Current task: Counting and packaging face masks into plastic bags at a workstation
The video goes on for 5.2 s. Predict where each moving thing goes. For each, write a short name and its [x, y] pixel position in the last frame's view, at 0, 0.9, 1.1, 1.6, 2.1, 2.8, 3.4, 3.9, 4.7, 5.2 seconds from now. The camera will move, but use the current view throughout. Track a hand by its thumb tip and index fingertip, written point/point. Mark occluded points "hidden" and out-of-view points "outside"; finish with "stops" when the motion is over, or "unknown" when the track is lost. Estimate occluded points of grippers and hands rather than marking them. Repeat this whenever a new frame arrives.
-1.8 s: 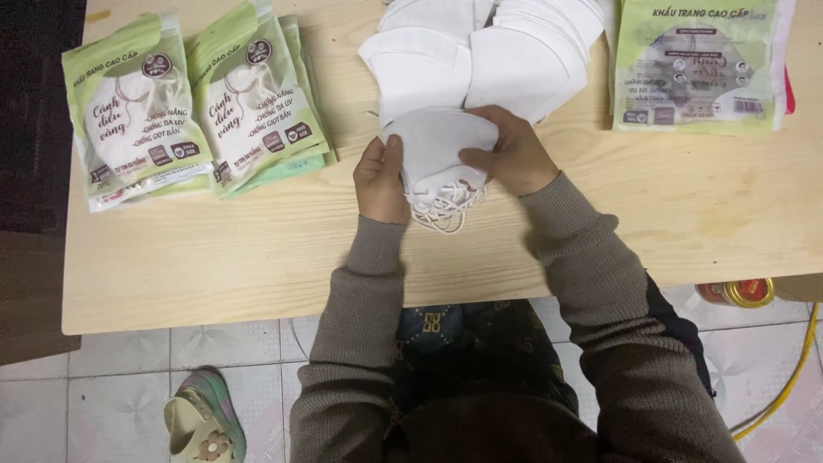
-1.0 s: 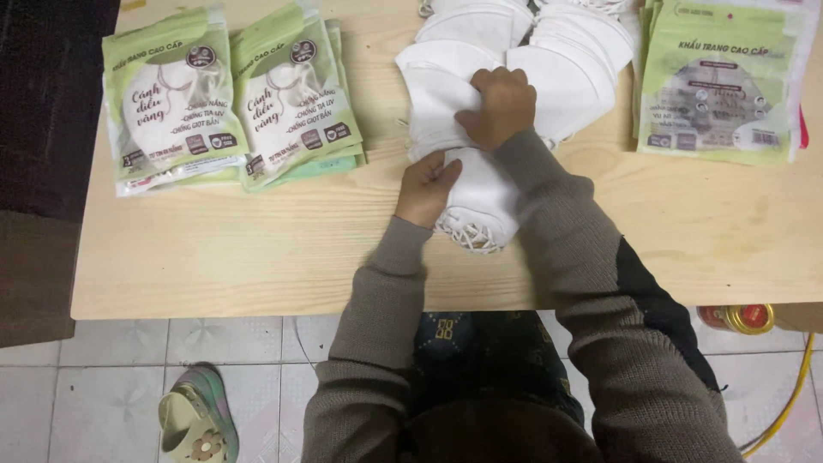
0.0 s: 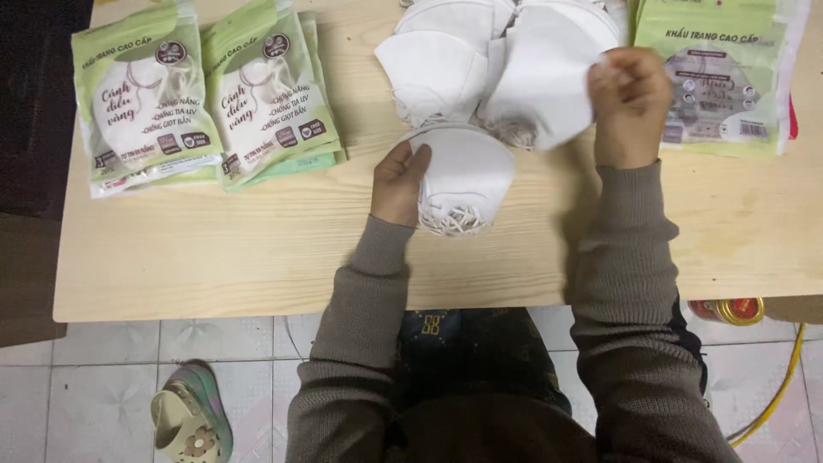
stack of white face masks: [462, 174] [465, 171] [465, 168] [468, 172] [466, 171] [459, 191] [466, 174] [466, 170] [466, 181] [450, 172]
stack of white face masks: hidden hidden hidden hidden hidden hidden hidden hidden [410, 134] [347, 185]
white face mask: [547, 87] [465, 163] [465, 161] [468, 164] [470, 164] hidden hidden hidden hidden hidden
white face mask: hidden [534, 74] [534, 74] [532, 81] [537, 86] [491, 153] [469, 165] [468, 159] hidden hidden
white face mask: hidden hidden hidden hidden hidden [547, 71] [538, 80] [547, 90] [411, 132] hidden
left hand: [428, 148]/[435, 139] [424, 149]/[426, 134] [426, 147]/[429, 134] [431, 153]/[437, 140] [432, 157]/[441, 148] [418, 141]/[435, 141] [432, 151]/[432, 142] [422, 149]/[424, 141] [362, 137]/[373, 122] [362, 195]/[365, 125]
right hand: [596, 62]/[604, 65] [554, 89]/[565, 78] [552, 98]/[588, 59] [574, 80]/[573, 68] [584, 73]/[589, 65] [523, 122]/[528, 120] [558, 101]/[587, 58] [591, 68]/[603, 72] [494, 116]/[492, 113] [451, 186]/[464, 128]

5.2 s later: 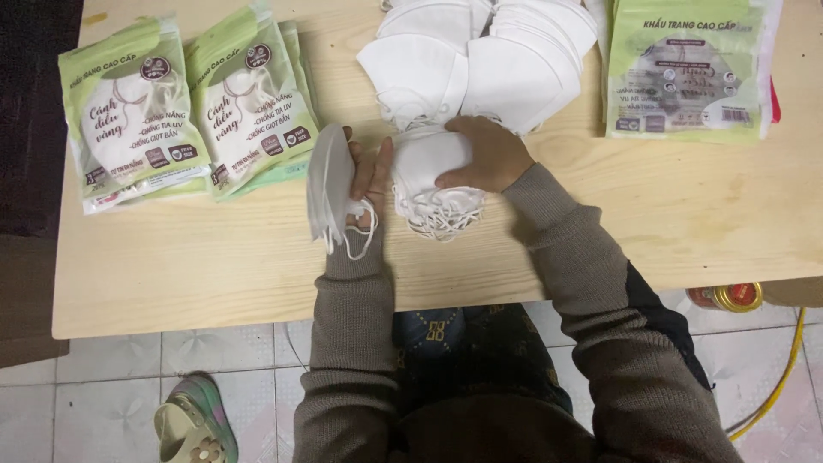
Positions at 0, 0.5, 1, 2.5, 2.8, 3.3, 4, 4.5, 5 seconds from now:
stack of white face masks: [433, 170] [430, 127] [454, 79] stops
stack of white face masks: [331, 186] [345, 184] [445, 168] [447, 168] [446, 167] [444, 166] [438, 164] [439, 164] [445, 171]
white face mask: hidden hidden hidden [461, 91] [460, 89] [488, 81] [438, 157] [439, 161] [445, 169]
left hand: [346, 196]/[345, 127] [345, 158]/[357, 131] [406, 148]/[409, 136] [410, 149]/[413, 131] [409, 149]/[413, 134] [404, 148]/[409, 136] [386, 140]/[395, 126] [397, 151]/[396, 166] [401, 150]/[407, 135]
right hand: [435, 183]/[446, 126] [445, 136]/[458, 97] [471, 90]/[490, 52] [476, 112]/[498, 67] [490, 106]/[497, 77] [519, 77]/[523, 88] [454, 134]/[463, 128] [485, 100]/[497, 98] [489, 106]/[496, 101]

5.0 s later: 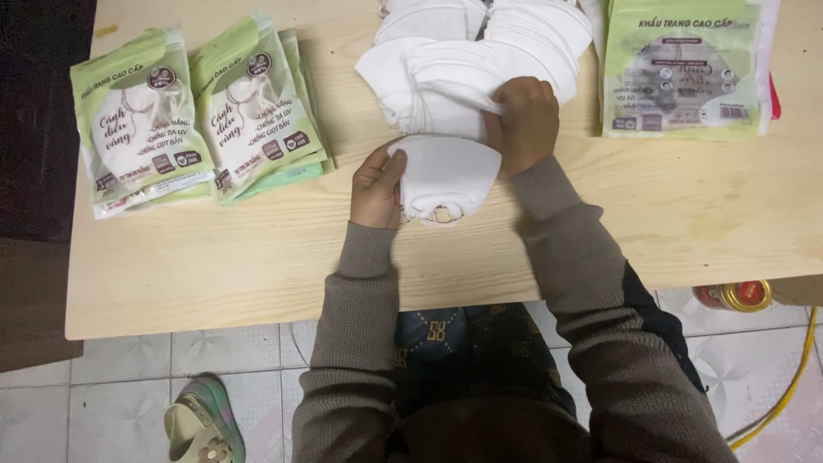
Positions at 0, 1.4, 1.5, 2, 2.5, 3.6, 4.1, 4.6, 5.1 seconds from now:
white face mask: [460, 98] [439, 161] [440, 164] hidden hidden hidden hidden hidden hidden
white face mask: hidden hidden hidden [458, 90] [462, 94] [441, 163] [443, 166] hidden hidden
white face mask: hidden hidden hidden hidden hidden [456, 89] [460, 91] [480, 108] [443, 161]
right hand: [488, 110]/[495, 104] [456, 150]/[463, 134] [459, 131]/[465, 119] [492, 106]/[500, 93] [510, 94]/[511, 97] [470, 126]/[480, 127] [497, 94]/[501, 100] [507, 101]/[522, 98] [471, 145]/[477, 136]

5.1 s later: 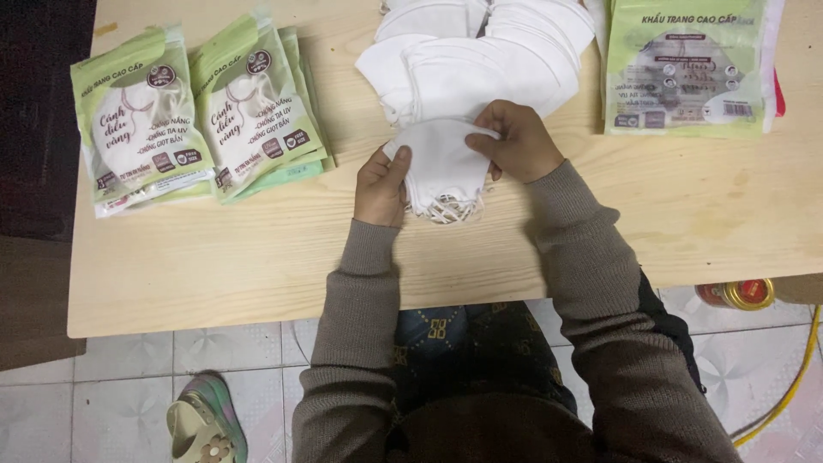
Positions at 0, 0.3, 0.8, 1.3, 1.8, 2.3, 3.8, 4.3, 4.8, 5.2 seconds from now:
stack of white face masks: [444, 165] [445, 165] [445, 164] [439, 161] [443, 168] [448, 170] [462, 216] [476, 211] [480, 219] [475, 224]
white face mask: hidden [455, 85] [481, 78] [439, 150] [445, 163] [449, 163] hidden hidden hidden hidden
white face mask: hidden hidden hidden hidden [455, 85] [477, 77] hidden hidden hidden hidden
left hand: [401, 149]/[407, 140] [406, 151]/[410, 137] [405, 151]/[409, 138] [391, 144]/[396, 135] [407, 155]/[405, 134] [411, 155]/[407, 132] [398, 213]/[428, 195] [404, 230]/[437, 197] [425, 233]/[435, 187] [382, 217]/[448, 200]
right hand: [472, 141]/[477, 131] [490, 102]/[501, 90] [527, 71]/[531, 83] [475, 127]/[481, 123] [485, 103]/[499, 91] [517, 75]/[523, 85] [491, 229]/[491, 196] [476, 234]/[489, 195] [472, 244]/[487, 195] [503, 254]/[489, 188]

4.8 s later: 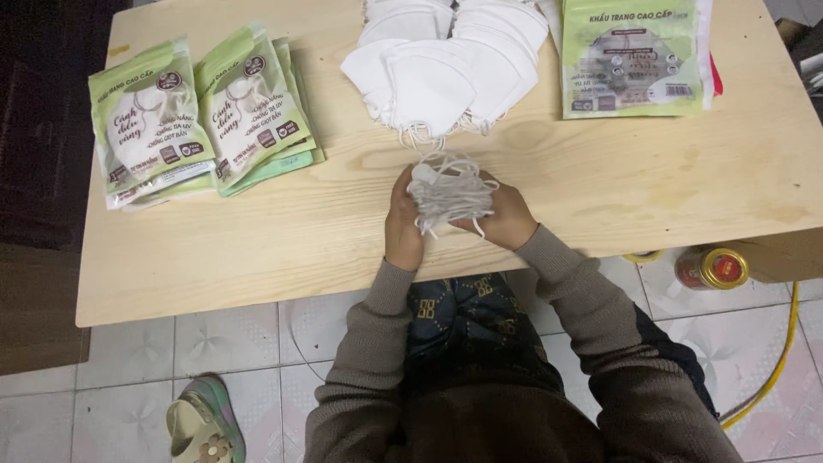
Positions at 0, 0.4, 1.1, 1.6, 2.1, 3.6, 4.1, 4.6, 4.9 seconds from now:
stack of white face masks: [451, 193] [445, 193] [428, 148] [396, 164] [397, 178] [401, 172] stops
left hand: [399, 200]/[410, 165] [362, 190]/[424, 179] [419, 154]/[413, 126] [348, 124]/[385, 125] [357, 122]/[377, 131] [360, 113]/[380, 130] [364, 122]/[383, 137] stops
right hand: [447, 219]/[460, 176] [469, 216]/[456, 163] [436, 150]/[430, 120] [398, 184]/[405, 157] [413, 182]/[408, 149] [407, 180]/[401, 155] [407, 182]/[402, 150] [418, 158]/[408, 125] [409, 173]/[400, 147]

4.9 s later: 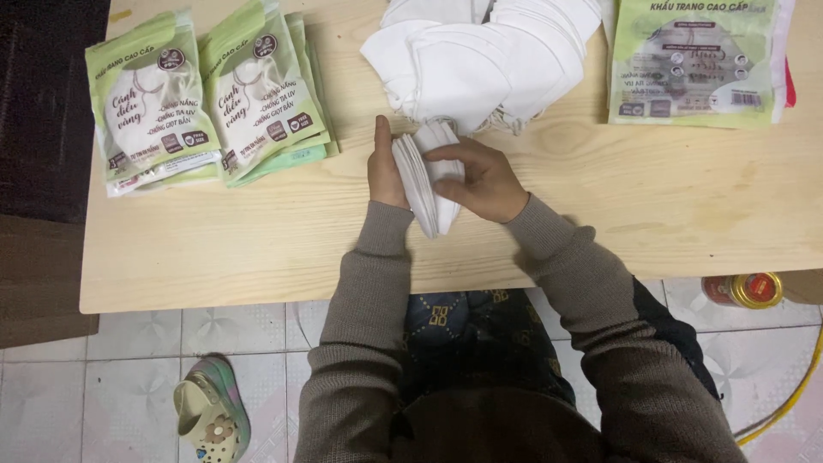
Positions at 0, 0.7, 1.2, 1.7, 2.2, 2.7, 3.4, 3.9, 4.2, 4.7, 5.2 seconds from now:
stack of white face masks: [427, 177] [428, 178] [429, 178] [427, 178] [428, 178] [429, 177] [432, 179] [444, 160] [450, 179] [472, 193] [458, 193]
left hand: [384, 119]/[403, 129] [382, 117]/[407, 129] [385, 111]/[410, 127] [384, 119]/[405, 131] [383, 118]/[401, 130] [387, 113]/[405, 127] [390, 121]/[396, 125] [394, 144]/[361, 124] [457, 210]/[448, 189] [473, 216]/[444, 179] [463, 212]/[449, 183]
right hand: [435, 182]/[428, 153] [441, 169]/[425, 145] [430, 194]/[427, 152] [438, 179]/[432, 132] [431, 186]/[425, 151] [426, 194]/[422, 158] [438, 174]/[432, 149] [468, 152]/[478, 114] [485, 179]/[500, 137] [483, 226]/[508, 159] [577, 161]/[554, 140]

